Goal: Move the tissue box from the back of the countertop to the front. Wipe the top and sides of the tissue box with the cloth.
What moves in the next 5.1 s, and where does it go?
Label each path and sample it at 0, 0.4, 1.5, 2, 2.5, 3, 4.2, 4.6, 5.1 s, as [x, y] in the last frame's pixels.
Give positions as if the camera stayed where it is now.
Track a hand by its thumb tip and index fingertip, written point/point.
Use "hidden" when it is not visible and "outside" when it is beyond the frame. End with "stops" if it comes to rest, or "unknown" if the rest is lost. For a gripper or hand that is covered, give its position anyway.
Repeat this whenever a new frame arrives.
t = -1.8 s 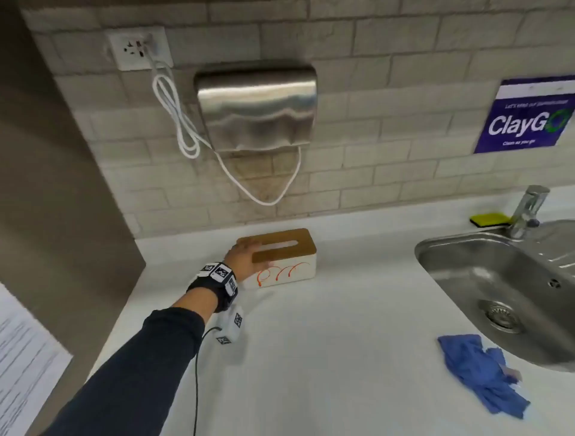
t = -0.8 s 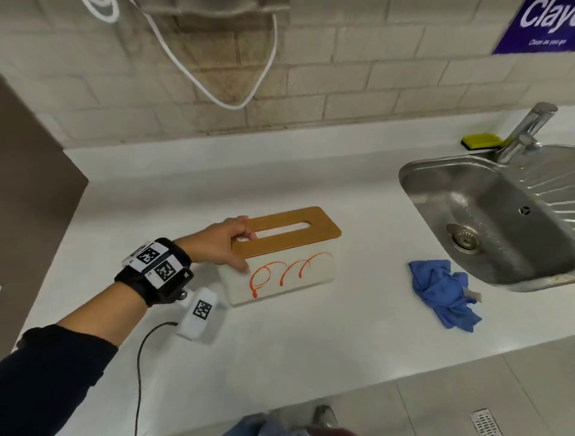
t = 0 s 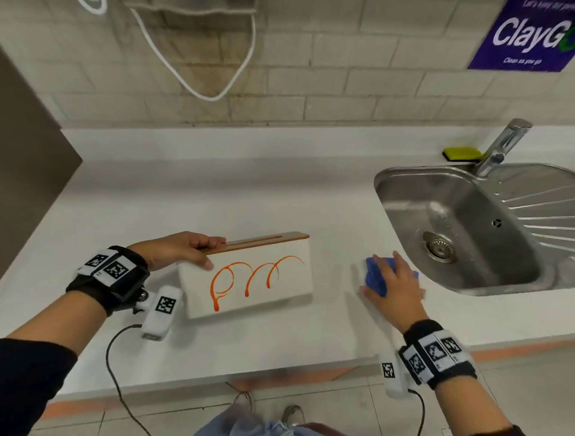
white tissue box with wooden lid: [248, 274] [245, 271] [242, 254] [242, 248] [244, 262] [245, 256] [230, 282] stops
blue cloth: [385, 275] [383, 287] [258, 259] [244, 269] [296, 259] [253, 262] [350, 301] [381, 235] [344, 286]
left hand: [211, 268]/[232, 249] [211, 263]/[230, 248] [212, 241]/[228, 235] [211, 242]/[228, 234] [212, 250]/[228, 239] [216, 248]/[228, 238] [190, 279]/[209, 255] stops
right hand: [363, 286]/[374, 260] [389, 271]/[384, 263] [226, 274]/[226, 234] [213, 306]/[187, 284] [289, 285]/[270, 288] [221, 295]/[199, 270] [378, 272]/[366, 264] [405, 199]/[397, 193] [334, 301]/[330, 275]

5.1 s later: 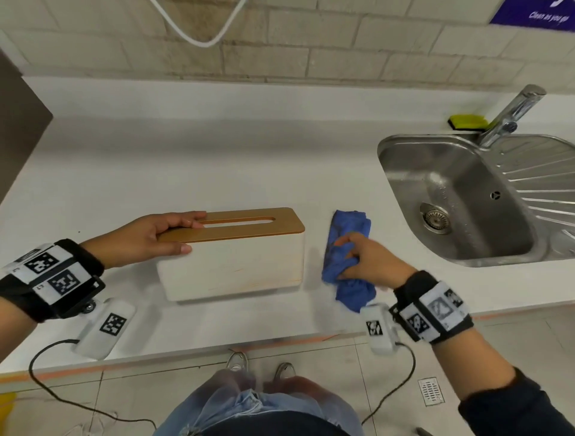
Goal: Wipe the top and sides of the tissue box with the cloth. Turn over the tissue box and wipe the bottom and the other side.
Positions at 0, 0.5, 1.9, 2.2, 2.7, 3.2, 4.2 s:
white tissue box with wooden lid: [232, 253] [233, 253] [229, 222] [228, 231] [225, 245] [221, 239] [172, 195]
blue cloth: [349, 258] [346, 229] [195, 255] [285, 245] [360, 243] [353, 243] [167, 165]
left hand: [190, 249]/[210, 223] [190, 249]/[209, 223] [192, 202]/[210, 203] [187, 216]/[211, 203] [174, 261]/[195, 226] [274, 287]/[250, 256] [140, 167]/[158, 170]
right hand: [339, 273]/[335, 247] [319, 253]/[336, 220] [188, 272]/[152, 259] [287, 246]/[268, 249] [378, 226]/[375, 213] [370, 223]/[363, 213] [159, 176]/[127, 147]

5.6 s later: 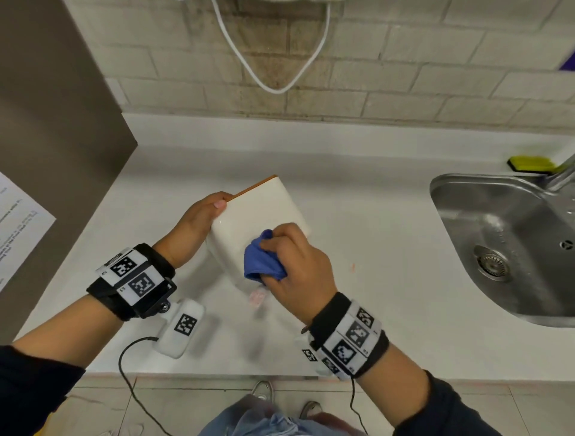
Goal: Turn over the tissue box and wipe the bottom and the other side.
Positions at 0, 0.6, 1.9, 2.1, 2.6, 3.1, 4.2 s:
white tissue box with wooden lid: [256, 229] [268, 243] [231, 256] [225, 257] [224, 242] [254, 245] [236, 226]
blue cloth: [263, 258] [299, 229] [342, 247] [347, 250] [368, 266] [317, 208] [284, 276]
left hand: [225, 202]/[241, 204] [245, 213]/[259, 218] [195, 309]/[198, 268] [168, 269]/[193, 239] [267, 284]/[244, 254] [236, 220]/[242, 220] [221, 195]/[230, 204]
right hand: [259, 264]/[260, 242] [286, 234]/[285, 208] [343, 233]/[343, 217] [345, 237]/[349, 218] [378, 240]/[366, 236] [312, 222]/[328, 188] [291, 263]/[275, 271]

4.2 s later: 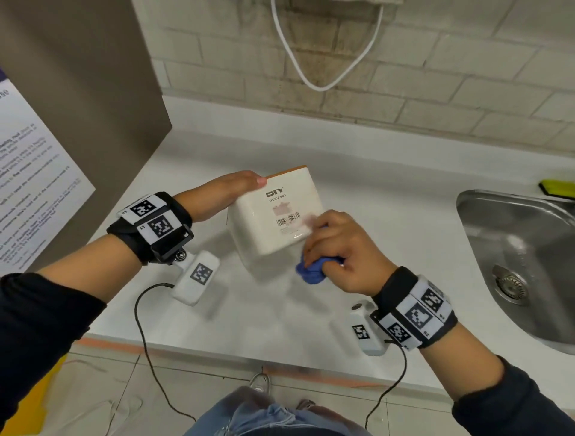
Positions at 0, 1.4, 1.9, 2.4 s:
blue cloth: [316, 268] [296, 182] [288, 231] [324, 235]
right hand: [325, 256]/[307, 262] [303, 206]/[298, 180] [316, 237]/[290, 231] [348, 241]/[324, 250]

